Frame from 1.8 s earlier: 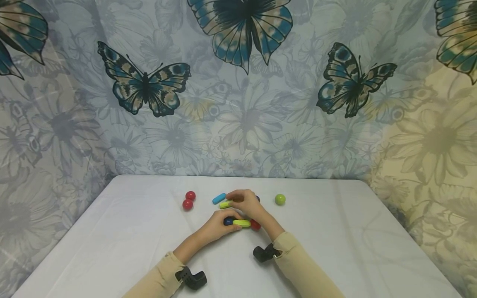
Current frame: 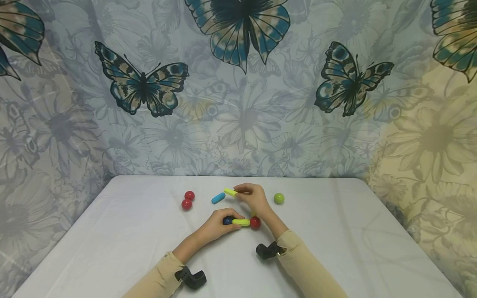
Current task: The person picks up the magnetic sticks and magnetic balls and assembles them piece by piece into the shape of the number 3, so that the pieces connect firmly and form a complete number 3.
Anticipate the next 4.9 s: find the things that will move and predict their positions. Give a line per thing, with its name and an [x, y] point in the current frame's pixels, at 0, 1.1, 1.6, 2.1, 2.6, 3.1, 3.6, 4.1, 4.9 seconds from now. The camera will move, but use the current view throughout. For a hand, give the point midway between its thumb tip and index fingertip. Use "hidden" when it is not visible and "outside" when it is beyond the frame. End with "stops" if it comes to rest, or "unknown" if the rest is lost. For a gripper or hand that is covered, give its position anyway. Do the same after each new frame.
yellow-green magnetic stick: [231, 192] [246, 185] [250, 186] [251, 186] stops
right hand: [241, 192] [257, 186] [261, 188] [262, 189] [262, 188] [262, 188] [263, 188] [261, 188] [267, 184]

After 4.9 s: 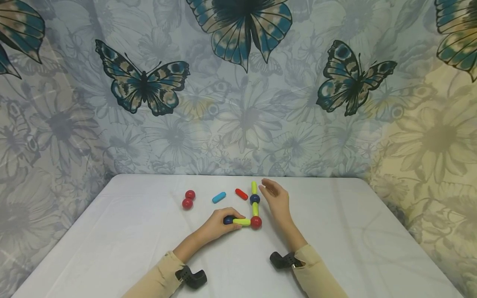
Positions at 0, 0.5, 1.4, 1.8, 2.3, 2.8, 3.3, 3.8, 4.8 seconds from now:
green magnetic ball: [282, 198] [282, 198] [280, 197] [280, 197] [280, 196] [279, 195] [277, 191] [273, 185] [258, 179]
right hand: [268, 184] [284, 182] [283, 193] [282, 194] [282, 195] [283, 192] [282, 189] [277, 183] [263, 177]

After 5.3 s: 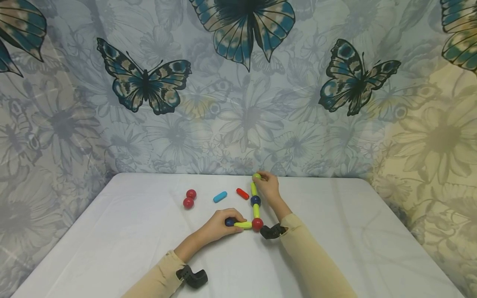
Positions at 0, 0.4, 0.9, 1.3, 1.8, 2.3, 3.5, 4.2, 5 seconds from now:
right hand: [262, 176] [261, 177] [263, 179] [264, 181] [264, 185] [261, 191] stops

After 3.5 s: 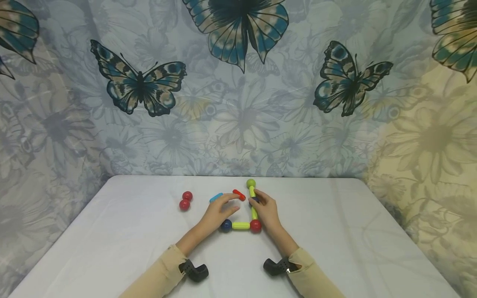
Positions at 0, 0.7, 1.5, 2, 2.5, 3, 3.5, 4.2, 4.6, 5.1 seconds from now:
red magnetic stick: [238, 195] [238, 195] [239, 193] [239, 189] [238, 185] [239, 182] [240, 182] [240, 182] [239, 184] [241, 180]
left hand: [246, 203] [244, 191] [244, 194] [243, 190] [242, 186] [243, 183] [243, 184] [243, 183] [243, 184] [244, 180]

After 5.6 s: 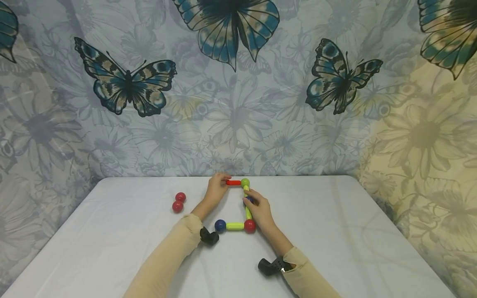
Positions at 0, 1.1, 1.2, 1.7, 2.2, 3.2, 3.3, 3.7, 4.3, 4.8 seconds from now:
red magnetic ball: [180, 197] [180, 197] [180, 197] [180, 197] [180, 197] [180, 197] [180, 197] [181, 197] [182, 195] [188, 190]
left hand: [235, 183] [235, 184] [235, 185] [227, 188] [214, 190] [189, 191] [189, 192] [188, 193] [190, 194] [195, 187]

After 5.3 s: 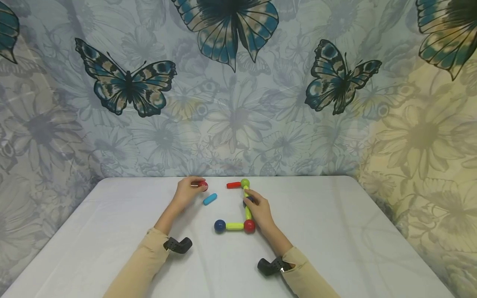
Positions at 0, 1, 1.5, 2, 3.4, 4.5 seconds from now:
red magnetic ball: [203, 186] [217, 185] [221, 185] stops
left hand: [211, 184] [226, 183] [230, 183] [232, 184] [235, 186] [223, 189]

